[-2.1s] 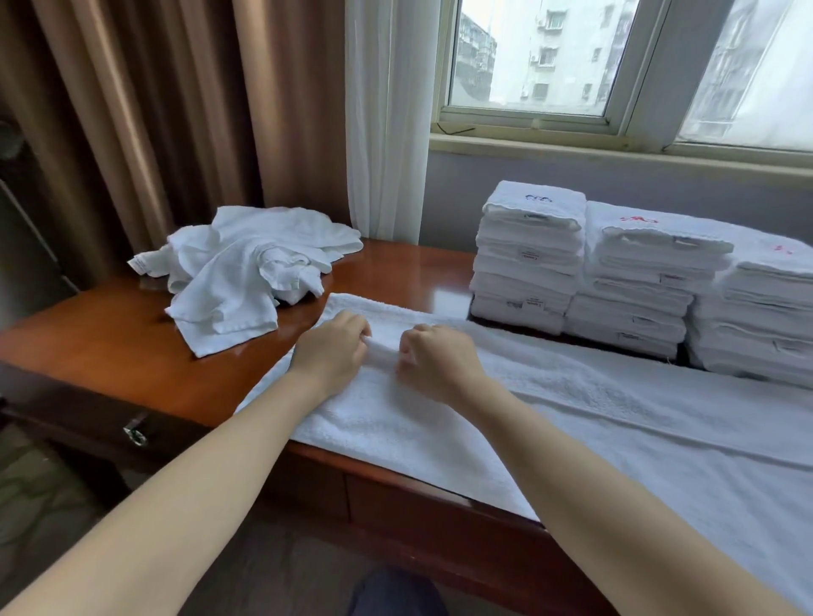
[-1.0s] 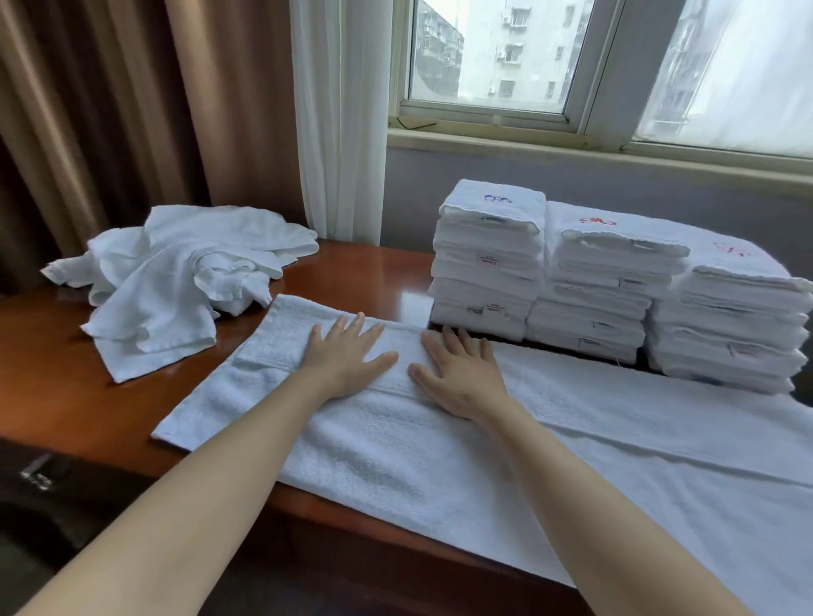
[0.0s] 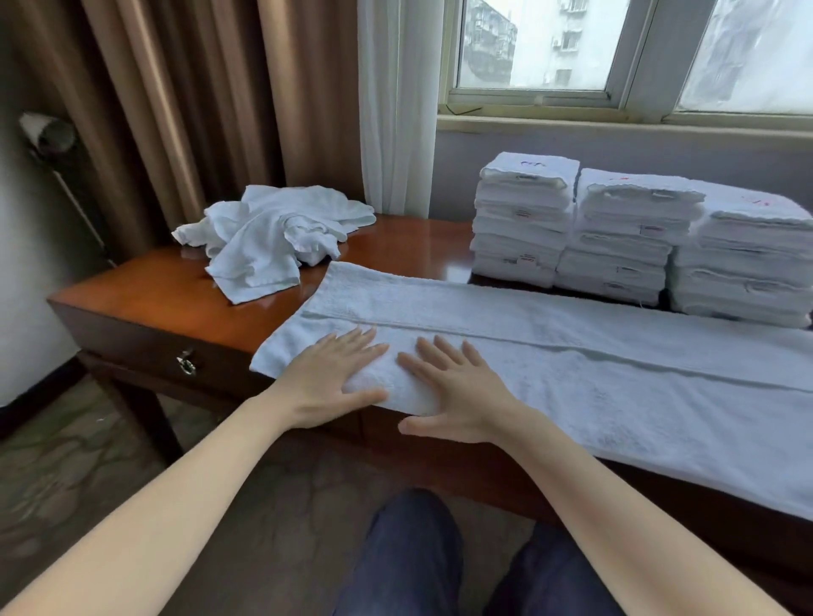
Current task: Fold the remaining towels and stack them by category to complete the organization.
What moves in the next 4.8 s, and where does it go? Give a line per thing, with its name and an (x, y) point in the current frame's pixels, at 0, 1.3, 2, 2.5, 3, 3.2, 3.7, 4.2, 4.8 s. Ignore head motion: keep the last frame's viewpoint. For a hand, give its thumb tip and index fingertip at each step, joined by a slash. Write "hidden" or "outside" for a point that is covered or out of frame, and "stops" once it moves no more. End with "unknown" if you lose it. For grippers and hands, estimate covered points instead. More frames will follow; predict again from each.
white towel with red flower logo: (533, 368) (527, 324) (543, 334) (505, 331) (497, 325) (496, 324) (508, 327) (512, 336) (497, 332)
left hand: (385, 388)/(390, 339) (361, 272)/(379, 266) (400, 274)/(392, 259) (592, 314)/(601, 301) (671, 358)/(679, 355) (678, 329)/(672, 332) (690, 296)/(679, 296) (700, 333)/(704, 322) (675, 351)/(685, 330)
right hand: (402, 422)/(401, 349) (470, 282)/(467, 290) (481, 295)/(471, 280) (630, 354)/(629, 322) (778, 408)/(748, 376) outside outside outside (708, 354)/(724, 330)

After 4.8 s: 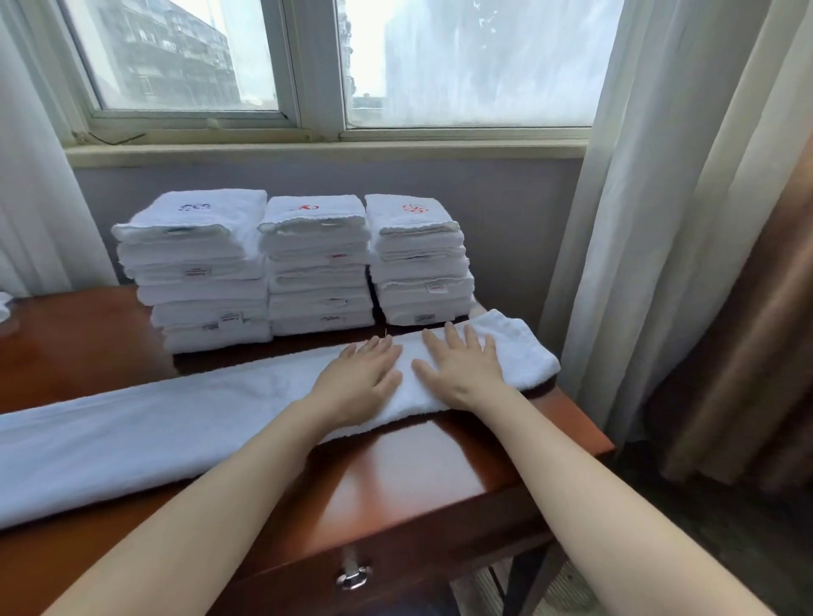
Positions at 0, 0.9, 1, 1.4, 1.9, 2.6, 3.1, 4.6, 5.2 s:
white towel with red flower logo: (229, 413) (281, 404) (277, 404) (269, 406) (274, 404) (302, 401) (344, 388) (271, 407) (238, 415)
left hand: (392, 368)/(398, 341) (105, 417)/(110, 390) (96, 425)/(99, 397) (20, 436)/outside (3, 442)/outside (125, 334)/(86, 289) (253, 323)/(246, 287) (150, 420)/(159, 378) (355, 377)/(354, 347)
right hand: (418, 358)/(427, 327) (124, 424)/(123, 392) (112, 434)/(118, 401) (103, 451)/(117, 404) (101, 454)/(117, 404) (156, 342)/(138, 347) (278, 341)/(259, 339) (184, 414)/(201, 374) (409, 354)/(407, 329)

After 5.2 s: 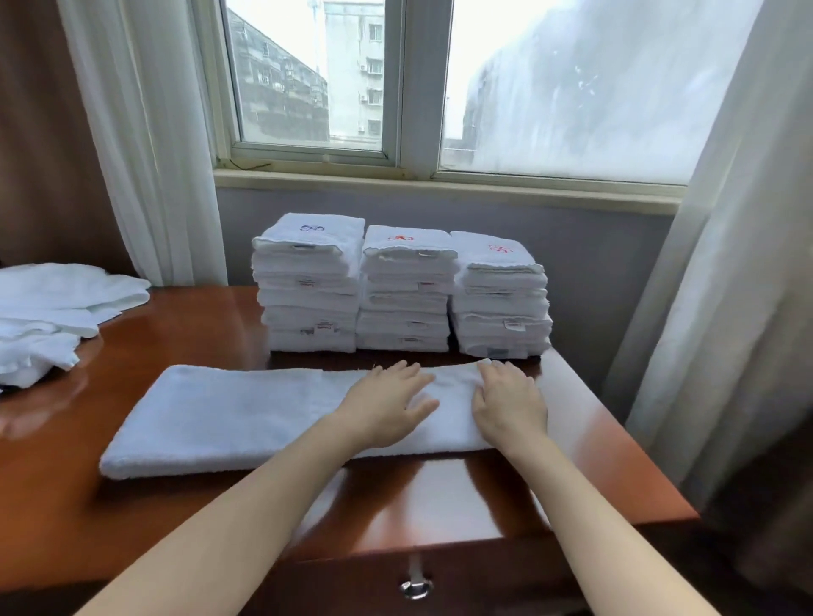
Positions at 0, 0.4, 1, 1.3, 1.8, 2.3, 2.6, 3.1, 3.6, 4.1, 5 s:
white towel with red flower logo: (324, 413) (329, 416) (313, 412) (258, 405) (207, 407) (222, 415) (230, 408) (244, 422) (299, 460) (303, 461) (358, 374)
left hand: (433, 396)/(432, 368) (459, 412)/(460, 384) (377, 276)/(391, 308) (264, 326)/(275, 321) (150, 383)/(155, 384) (208, 370)/(223, 358) (228, 379)/(222, 357) (241, 390)/(214, 377) (265, 436)/(253, 428) (262, 456)/(277, 399) (296, 407)/(311, 290)
right hand: (484, 384)/(483, 361) (489, 392)/(502, 375) (387, 302)/(408, 253) (326, 311)/(318, 250) (237, 374)/(252, 362) (240, 387)/(255, 361) (251, 381)/(253, 368) (311, 387)/(305, 382) (361, 417)/(375, 380) (357, 443)/(365, 397) (432, 411)/(424, 302)

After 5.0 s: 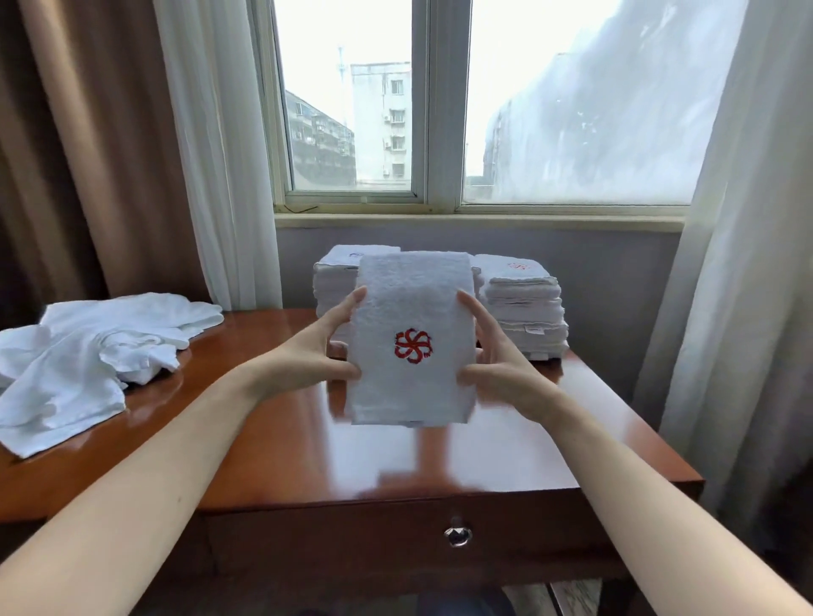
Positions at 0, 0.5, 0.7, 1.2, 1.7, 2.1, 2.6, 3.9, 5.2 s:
white towel with red flower logo: (412, 338) (493, 245) (515, 223) (511, 269) (511, 269) (508, 263) (512, 257) stops
white towel with faint embroidered logo: (57, 384) (57, 384) (57, 384) (57, 384) (57, 384) (57, 384) (57, 384) (82, 391) (131, 376)
left hand: (361, 377)/(371, 291) (457, 267)/(463, 202) (486, 242)/(487, 186) (488, 261)/(484, 235) (494, 266)/(488, 263) (491, 261)/(483, 256) (320, 324)/(317, 303) (66, 334)/(62, 327) (188, 341)/(185, 359)
right hand: (464, 382)/(455, 298) (543, 263)/(535, 204) (559, 231)/(554, 186) (546, 259)/(534, 242) (539, 264)/(546, 255) (516, 253)/(511, 241) (349, 312)/(334, 296) (123, 319)/(117, 322) (216, 411)/(225, 402)

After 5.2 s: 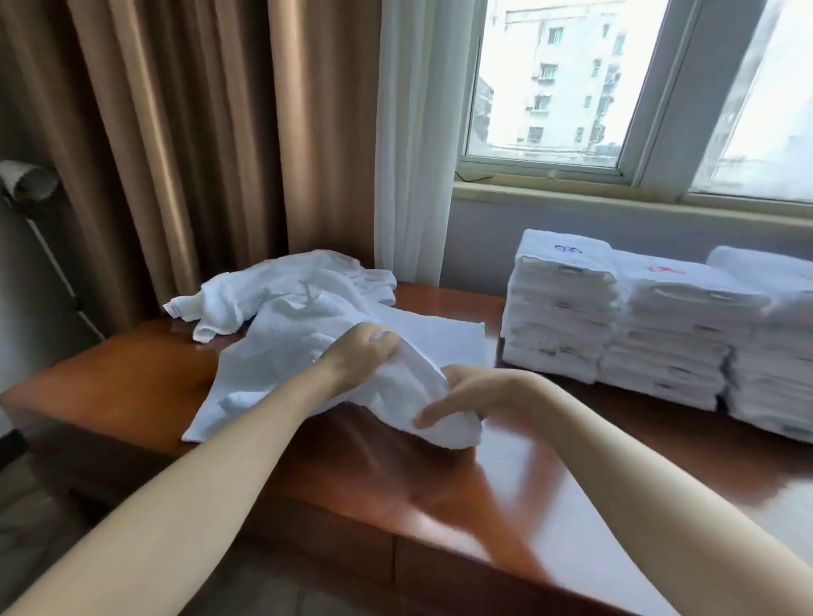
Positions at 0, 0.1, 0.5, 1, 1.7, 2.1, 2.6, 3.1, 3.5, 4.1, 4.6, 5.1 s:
white towel with faint embroidered logo: (337, 362) (358, 390) (370, 452) (385, 503) (482, 531) (575, 538) (596, 555) (562, 541) (543, 519) (506, 463) (514, 465) (531, 482)
left hand: (395, 336)/(388, 354) (430, 366)/(418, 383) (421, 418)/(437, 404) (454, 422)/(446, 402) (587, 461)/(596, 431) (688, 484)/(703, 458) (504, 394)/(525, 402) (361, 420)/(365, 420) (388, 411)/(375, 380) (401, 360)/(393, 339) (449, 350)/(454, 340) (442, 315)/(440, 322)
right hand: (415, 423)/(417, 410) (435, 450)/(434, 442) (479, 406)/(454, 413) (506, 430)/(511, 457) (672, 473)/(685, 493) (807, 484)/outside (568, 415)/(544, 392) (429, 444)/(422, 439) (429, 414)/(427, 389) (437, 376)/(437, 359) (546, 370)/(531, 353) (585, 383)/(580, 367)

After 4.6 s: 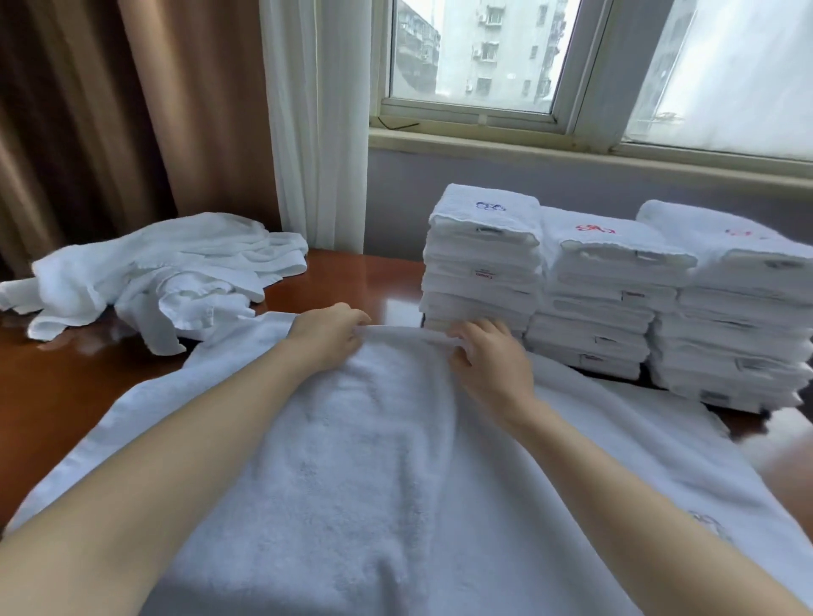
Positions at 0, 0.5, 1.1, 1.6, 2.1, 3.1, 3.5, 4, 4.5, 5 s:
white towel with faint embroidered logo: (419, 470) (421, 479) (452, 460) (451, 487) (455, 492) (523, 488) (516, 474) (509, 479) (517, 512) (528, 500)
left hand: (361, 330)/(368, 317) (339, 293)/(340, 301) (380, 299)/(376, 301) (367, 376)/(356, 381) (642, 415)/(609, 420) (668, 376)/(654, 371) (722, 483)/(707, 452) (688, 487)/(652, 419) (692, 453)/(688, 442) (729, 453)/(717, 425)
right hand: (466, 348)/(451, 329) (507, 361)/(503, 342) (583, 354)/(577, 347) (548, 447)/(548, 442) (733, 425)/(704, 400) outside outside (717, 463)/(704, 432) outside outside

